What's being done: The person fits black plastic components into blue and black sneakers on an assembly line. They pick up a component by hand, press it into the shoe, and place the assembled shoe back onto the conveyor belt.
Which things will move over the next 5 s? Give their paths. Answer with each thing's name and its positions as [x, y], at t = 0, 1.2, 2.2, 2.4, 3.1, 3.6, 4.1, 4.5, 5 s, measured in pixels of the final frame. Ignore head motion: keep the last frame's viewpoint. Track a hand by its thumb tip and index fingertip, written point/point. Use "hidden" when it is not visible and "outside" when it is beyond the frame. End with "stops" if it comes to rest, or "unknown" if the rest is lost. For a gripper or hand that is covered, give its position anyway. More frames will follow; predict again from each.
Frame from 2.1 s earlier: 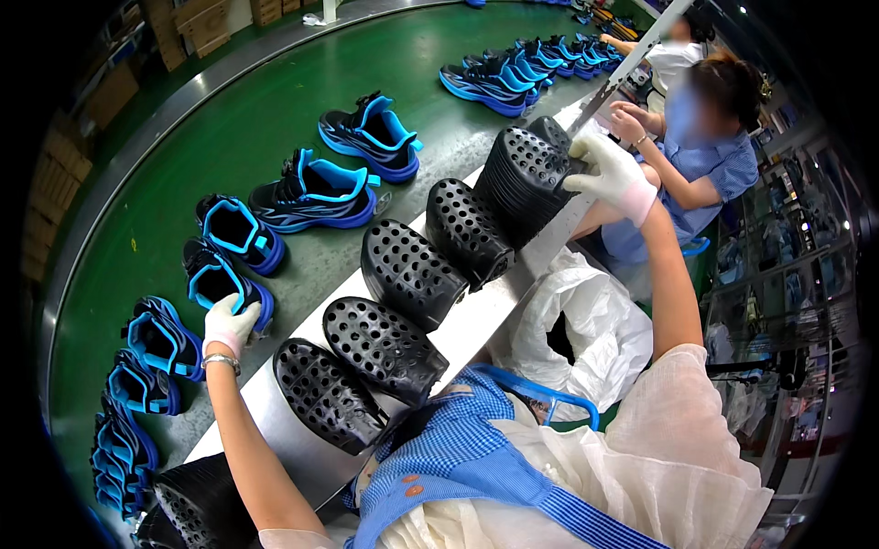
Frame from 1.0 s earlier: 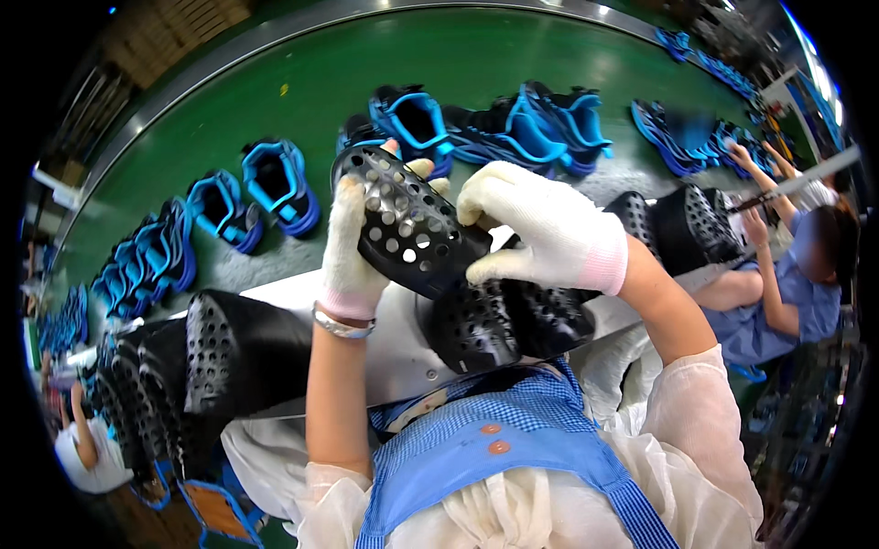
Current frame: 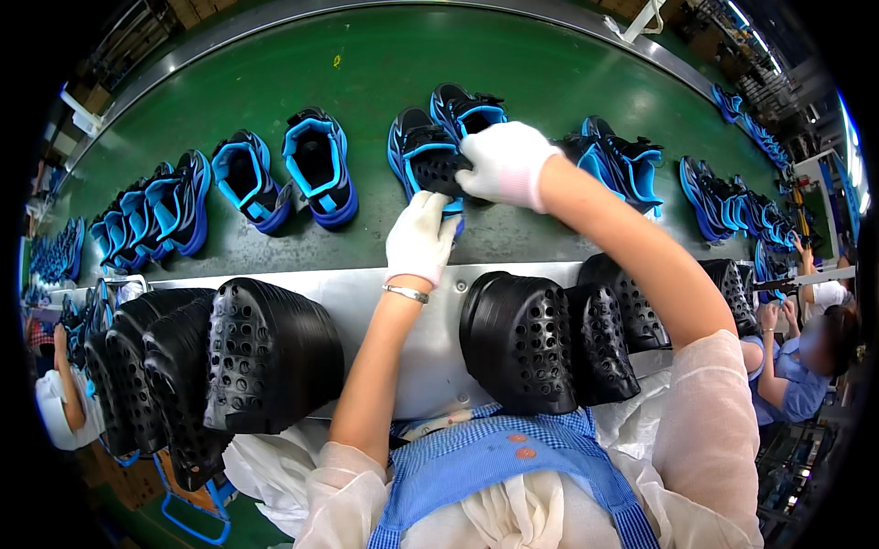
blue and black sneaker: [423, 161] [428, 166] [381, 181] [378, 177] [423, 165] [406, 178] stops
blue and black sneaker: [467, 117] [467, 117] [467, 117] [467, 117] [467, 117] [495, 178] [512, 175] [512, 175] [474, 181]
black perforated plastic shoe insert: hidden hidden [750, 293] [747, 290] [776, 301] [712, 235] [537, 234] [527, 228] [503, 191]
left hand: [456, 218]/[445, 201] [468, 217]/[445, 222] [392, 167]/[355, 167] [388, 164]/[353, 160] [445, 192]/[438, 165] [522, 219]/[514, 204] [539, 236]/[546, 190] [527, 230]/[527, 217] [521, 233]/[510, 220]
right hand: [470, 173]/[485, 169] [539, 207]/[535, 190] [766, 327]/[772, 319] [747, 321]/[757, 310] [768, 328]/[777, 322] [716, 279]/[737, 253] [588, 281]/[602, 238] [578, 269]/[598, 251] [522, 189]/[540, 185]

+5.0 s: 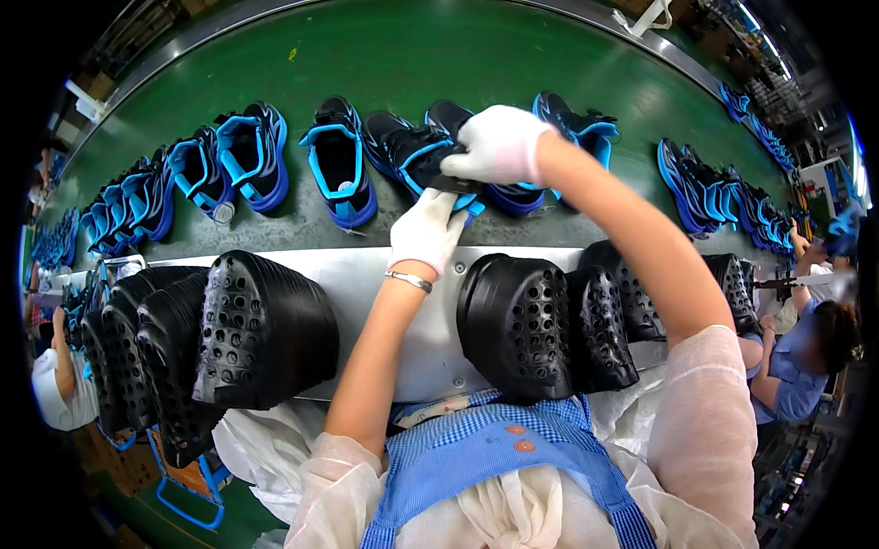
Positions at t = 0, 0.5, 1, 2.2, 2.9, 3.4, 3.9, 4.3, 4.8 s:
blue and black sneaker: [416, 162] [409, 156] [402, 154] [386, 165] stops
blue and black sneaker: [460, 130] [460, 130] [460, 130] [537, 168] [528, 171] [514, 143] [514, 143] [492, 149] [480, 152]
black perforated plastic shoe insert: hidden hidden hidden [740, 295] [774, 279] [561, 234] [541, 218] [545, 177] hidden
left hand: [466, 215]/[457, 201] [476, 220]/[453, 221] [471, 220]/[448, 222] [534, 205]/[516, 198] [532, 186]/[521, 157] [528, 167]/[560, 163] [506, 170]/[514, 167] [529, 216]/[522, 194] [534, 215]/[517, 206]
right hand: [455, 167]/[483, 162] [428, 168]/[428, 165] [427, 170]/[427, 169] [747, 327]/[758, 309] [766, 327]/[783, 311] [607, 290]/[613, 242] [578, 249]/[591, 221] [572, 181]/[587, 177] [500, 169]/[502, 165]

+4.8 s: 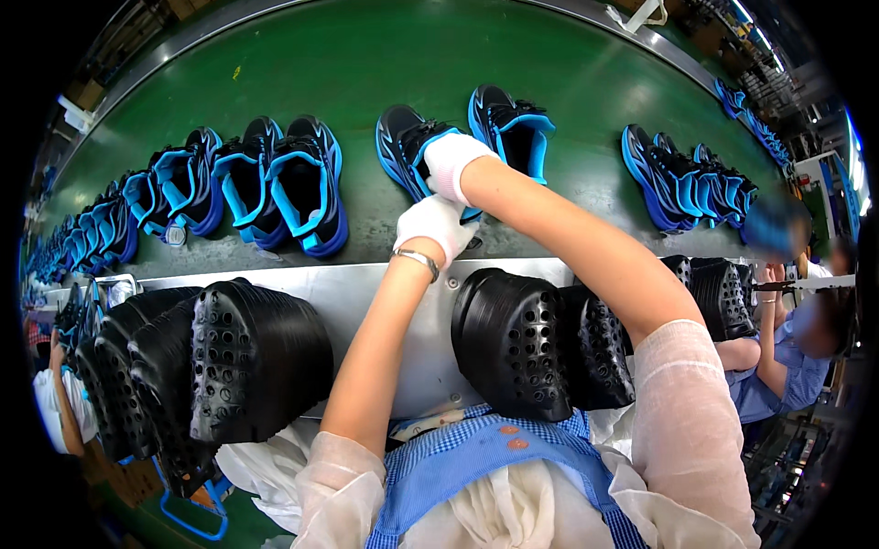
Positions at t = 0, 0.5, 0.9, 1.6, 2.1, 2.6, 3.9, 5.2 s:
blue and black sneaker: [416, 158] [416, 156] [441, 173] [424, 166] [399, 174] stops
blue and black sneaker: [511, 133] [511, 133] [511, 133] [511, 133] [511, 133] [497, 179] [484, 173] [454, 167]
black perforated plastic shoe insert: hidden hidden hidden [739, 291] [741, 296] [777, 303] [528, 197] [501, 193]
left hand: [476, 222]/[459, 213] [474, 223]/[453, 211] [461, 217]/[441, 212] [409, 206]/[403, 171] [479, 207]/[486, 168] [528, 221]/[512, 210] [513, 197]/[534, 190] [504, 231]/[495, 212]
right hand: [435, 176]/[440, 170] [410, 158]/[417, 158] [638, 233]/[637, 211] [734, 321]/[748, 313] [740, 333]/[751, 324] [772, 326]/[783, 320] [548, 258]/[557, 223] [522, 185]/[543, 187]

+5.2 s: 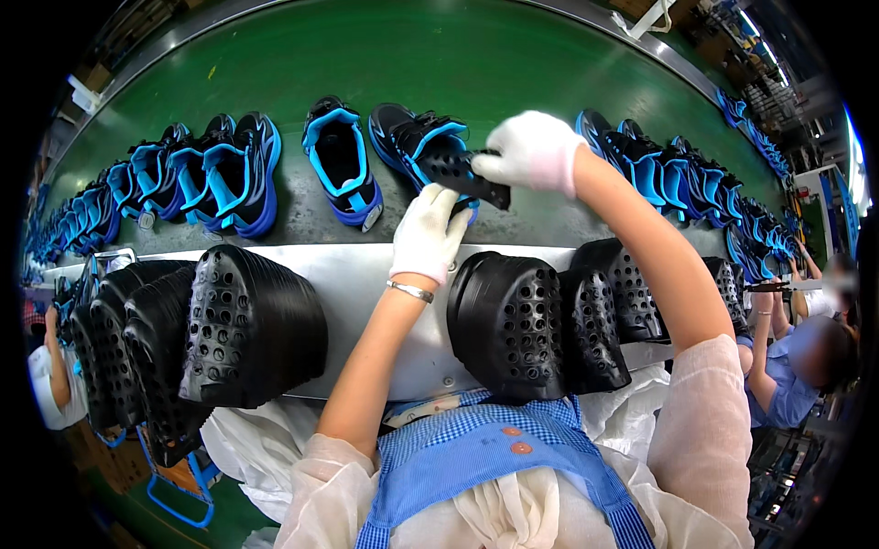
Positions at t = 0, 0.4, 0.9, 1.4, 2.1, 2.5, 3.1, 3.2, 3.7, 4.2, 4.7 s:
blue and black sneaker: [419, 151] [415, 146] [426, 147] [419, 149] [393, 143] stops
blue and black sneaker: [615, 158] [615, 158] [615, 158] [615, 158] [623, 172] [591, 173] [525, 163] [525, 163] [525, 163] [525, 163] [518, 162]
black perforated plastic shoe insert: hidden hidden hidden hidden [737, 299] [735, 301] [723, 251] [669, 229] [553, 206] [586, 195] [533, 169]
left hand: [468, 214]/[460, 195] [471, 212]/[458, 204] [483, 217]/[451, 210] [437, 188]/[424, 145] [636, 222]/[651, 194] [596, 206]/[592, 199] [579, 209]/[582, 175] [602, 186]/[596, 157] [529, 133]/[542, 152] [533, 183]/[531, 172] [539, 219]/[540, 203]
right hand: [482, 163]/[507, 168] [436, 169]/[434, 161] [422, 152]/[422, 148] [691, 244]/[688, 229] [738, 334]/[751, 317] [736, 335]/[750, 318] [725, 304]/[749, 278] [685, 292]/[706, 256] [580, 250]/[598, 227] [610, 213]/[625, 208] [545, 169]/[554, 170]

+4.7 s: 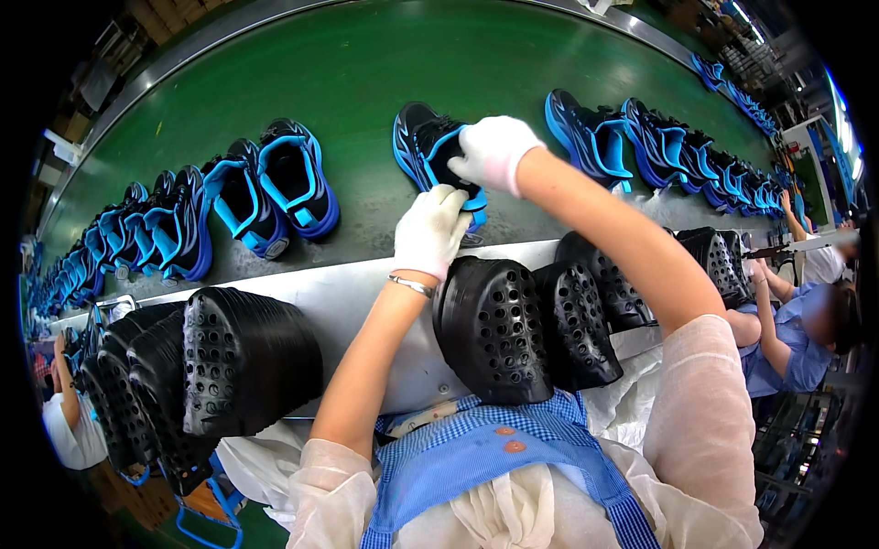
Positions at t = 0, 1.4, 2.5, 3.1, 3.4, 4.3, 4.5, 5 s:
blue and black sneaker: [437, 161] [436, 167] [365, 153] stops
blue and black sneaker: [588, 137] [588, 137] [588, 137] [485, 154] [486, 149] [486, 149] [486, 149] [466, 160]
black perforated plastic shoe insert: hidden hidden [733, 265] [755, 239] [594, 183] [475, 169] [543, 170] [497, 166]
left hand: [466, 217]/[465, 199] [465, 218]/[448, 207] [585, 185]/[593, 153] [500, 192]/[489, 178] [507, 186]/[512, 160] [484, 171]/[496, 167] [467, 155]/[443, 118] [436, 111]/[428, 118]
right hand: [461, 162]/[477, 160] [750, 268]/[750, 257] [733, 303]/[746, 293] [745, 282]/[769, 270] [622, 254]/[642, 214] [514, 208]/[538, 192] [573, 187]/[591, 183] [518, 157]/[540, 157]

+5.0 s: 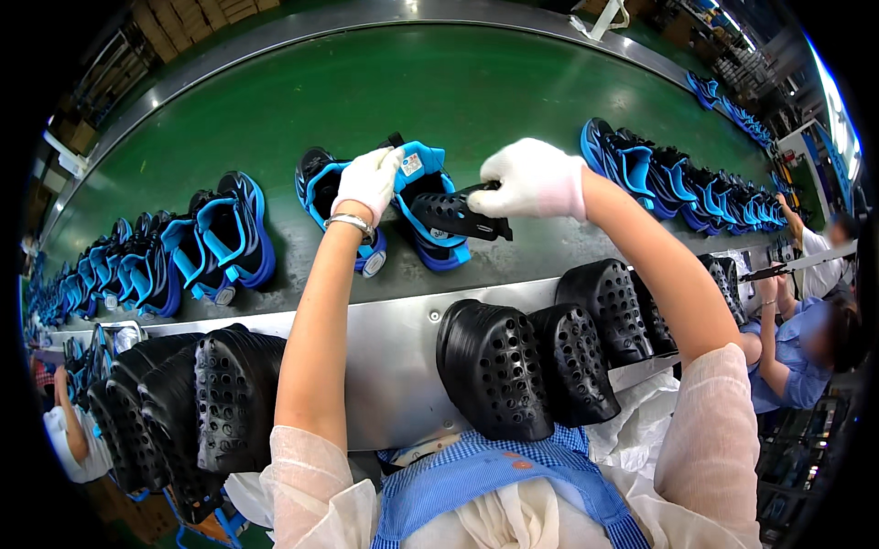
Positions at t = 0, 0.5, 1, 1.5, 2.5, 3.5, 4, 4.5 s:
blue and black sneaker: [429, 206] [413, 197] [412, 189] [408, 188] [413, 202] [403, 198] [408, 222] [408, 222]
blue and black sneaker: [618, 167] [618, 167] [618, 167] [618, 167] [618, 167] [531, 202] stops
blue and black sneaker: [665, 178] [665, 178] [665, 178] [665, 178] [648, 181] [578, 206] [574, 215] [574, 215]
left hand: [399, 154]/[394, 160] [398, 211]/[390, 209] [455, 257]/[442, 231] [456, 250]/[433, 241] [446, 246]/[427, 248] [452, 239]/[436, 240] [432, 329]/[431, 305] [438, 371]/[442, 341]
right hand: [477, 202]/[505, 198] [401, 170]/[411, 175] [395, 205]/[408, 206] [408, 212]/[409, 203] [650, 165]/[653, 167] [567, 207]/[578, 211] [666, 377]/[665, 372] [596, 395]/[579, 380]

